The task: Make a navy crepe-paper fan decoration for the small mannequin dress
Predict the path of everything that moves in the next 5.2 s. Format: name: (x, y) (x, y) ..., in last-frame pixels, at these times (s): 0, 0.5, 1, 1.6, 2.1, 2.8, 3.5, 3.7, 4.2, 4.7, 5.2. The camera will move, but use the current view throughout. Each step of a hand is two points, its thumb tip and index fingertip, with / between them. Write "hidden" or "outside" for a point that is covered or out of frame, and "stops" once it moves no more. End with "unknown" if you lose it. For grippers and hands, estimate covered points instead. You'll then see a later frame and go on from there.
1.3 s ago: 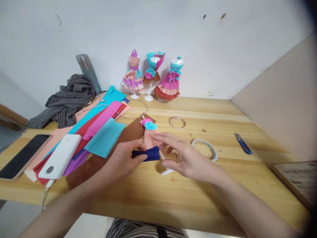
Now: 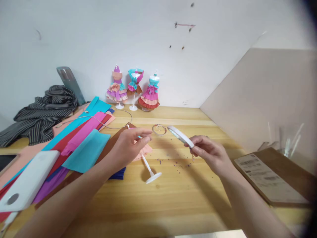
white tape roll: (181, 137) (158, 130) (156, 128) (155, 131) (146, 128) (153, 133) (147, 119) (150, 121) (149, 120) (150, 121) (151, 121)
left hand: (149, 139)/(153, 135) (143, 123)/(143, 118) (135, 113)/(132, 118) (146, 121)/(142, 126) (153, 133)/(155, 138) (154, 132)/(156, 136) (151, 133)/(155, 135) (152, 137)/(159, 140) (150, 136)/(156, 137) (153, 135)/(156, 136) (154, 142)/(162, 142)
right hand: (193, 146)/(191, 147) (174, 142)/(164, 144) (169, 133)/(166, 137) (167, 132)/(162, 136) (154, 139)/(153, 137) (158, 139)/(155, 136) (161, 132)/(162, 130) (159, 132)/(162, 138) (160, 131)/(161, 135) (159, 134)/(165, 139) (159, 133)/(161, 138)

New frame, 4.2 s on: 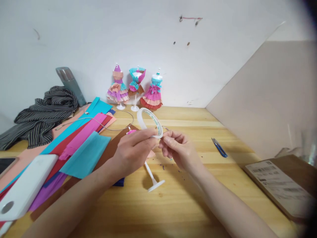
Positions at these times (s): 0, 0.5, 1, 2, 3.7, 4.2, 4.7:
white tape roll: (150, 124) (151, 125) (152, 125) (150, 124) (146, 124) (169, 142) (173, 149)
blue thread snips: (219, 148) (219, 148) (219, 148) (219, 148) (218, 145) (197, 150) (190, 153)
left hand: (151, 142)/(158, 144) (155, 141)/(158, 143) (156, 150)/(165, 150) (156, 148)/(160, 147) (131, 116)/(133, 117) (162, 133)/(160, 134) (166, 138)/(163, 139)
right hand: (163, 137)/(164, 141) (162, 140)/(169, 145) (162, 139)/(165, 144) (160, 138)/(161, 141) (215, 144)/(214, 148) (199, 152)/(196, 155) (187, 153)/(194, 160)

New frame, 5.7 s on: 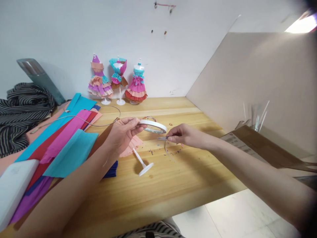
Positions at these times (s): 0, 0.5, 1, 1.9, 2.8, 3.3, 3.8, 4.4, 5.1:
white tape roll: (153, 126) (149, 123) (149, 122) (148, 124) (145, 123) (147, 124) (146, 124) (144, 124) (143, 123)
blue thread snips: (168, 138) (188, 127) (190, 130) stops
short white tape strip: (167, 146) (167, 146) (167, 153) (144, 155) (151, 143) (143, 148) (155, 139) (148, 139) (142, 135)
left hand: (140, 119)/(141, 121) (135, 114)/(136, 116) (133, 115)/(135, 117) (134, 115)/(136, 118) (133, 115)/(133, 117) (134, 115)/(134, 118) (133, 115)/(134, 117) stops
right hand: (167, 140)/(170, 144) (187, 128)/(186, 127) (166, 149)/(165, 152) (154, 150)/(155, 150) (159, 143)/(162, 142) (150, 150)/(152, 154) (160, 140)/(161, 143) (156, 144)/(152, 146) (141, 135)/(141, 136)

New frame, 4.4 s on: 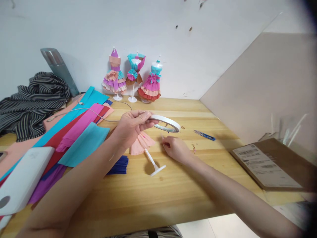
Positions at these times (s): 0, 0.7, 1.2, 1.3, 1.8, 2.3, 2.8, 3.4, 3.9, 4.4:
white tape roll: (165, 124) (163, 123) (162, 118) (162, 118) (162, 119) (163, 119) (161, 117) (161, 118) (163, 119) (161, 117)
short white tape strip: (163, 140) (157, 134) (153, 131) (150, 128) (162, 133) (174, 138) (179, 146) (177, 148) (175, 150) (173, 150)
left hand: (152, 113)/(152, 115) (150, 112)/(151, 114) (148, 107)/(148, 110) (148, 106)/(147, 109) (148, 108)/(148, 111) (150, 108)/(150, 111) (147, 105)/(148, 109) (146, 106)/(147, 110) (147, 108)/(147, 112) (146, 105)/(145, 109)
right hand: (167, 145)/(162, 147) (152, 134)/(151, 135) (160, 137)/(158, 135) (154, 134)/(153, 134) (151, 133)/(151, 136) (176, 136)/(174, 139) (181, 139)/(179, 142) (197, 141)/(193, 144) (180, 149)/(176, 152) (178, 115)/(174, 114)

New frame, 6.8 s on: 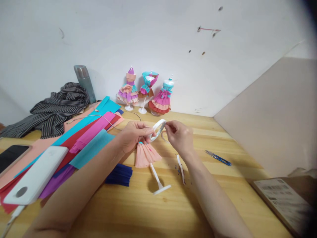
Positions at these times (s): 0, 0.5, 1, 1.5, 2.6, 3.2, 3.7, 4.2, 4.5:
white tape roll: (158, 130) (159, 132) (159, 130) (162, 138) (167, 126) (166, 134) (166, 138) (180, 130) (179, 129)
left hand: (157, 130)/(153, 135) (154, 128)/(147, 133) (154, 126)/(148, 131) (158, 134)/(153, 139) (137, 119)/(134, 121) (156, 137)/(153, 143) (138, 173)/(143, 155) (116, 178)/(125, 167) (124, 169)/(127, 170)
right hand: (166, 126)/(164, 128) (190, 124)/(194, 135) (185, 157)/(189, 162) (185, 131)/(171, 129) (175, 130)/(173, 134) (174, 136)/(172, 140) (179, 138)/(176, 143) (191, 130)/(190, 135) (191, 128)/(189, 134)

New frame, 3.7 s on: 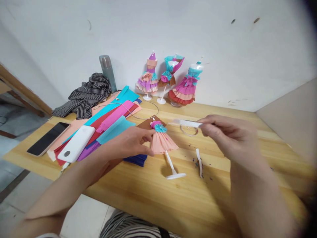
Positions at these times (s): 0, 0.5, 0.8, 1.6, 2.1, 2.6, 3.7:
navy pleated crepe paper: (136, 159) (138, 155) (139, 155) (136, 153) stops
white tape roll: (186, 124) (204, 116) (204, 115) (210, 110) (213, 111) (198, 112) (139, 113)
left hand: (153, 153)/(159, 139) (132, 157)/(141, 150) (140, 151)/(142, 153) (165, 135)/(167, 137) (196, 151)/(195, 155) (202, 155)/(180, 162) (148, 122)/(144, 128)
right hand: (201, 125)/(198, 129) (219, 116)/(216, 123) (219, 114)/(215, 121) (230, 111)/(221, 121) (230, 111)/(222, 117) (212, 115)/(207, 120) (175, 141)/(180, 147)

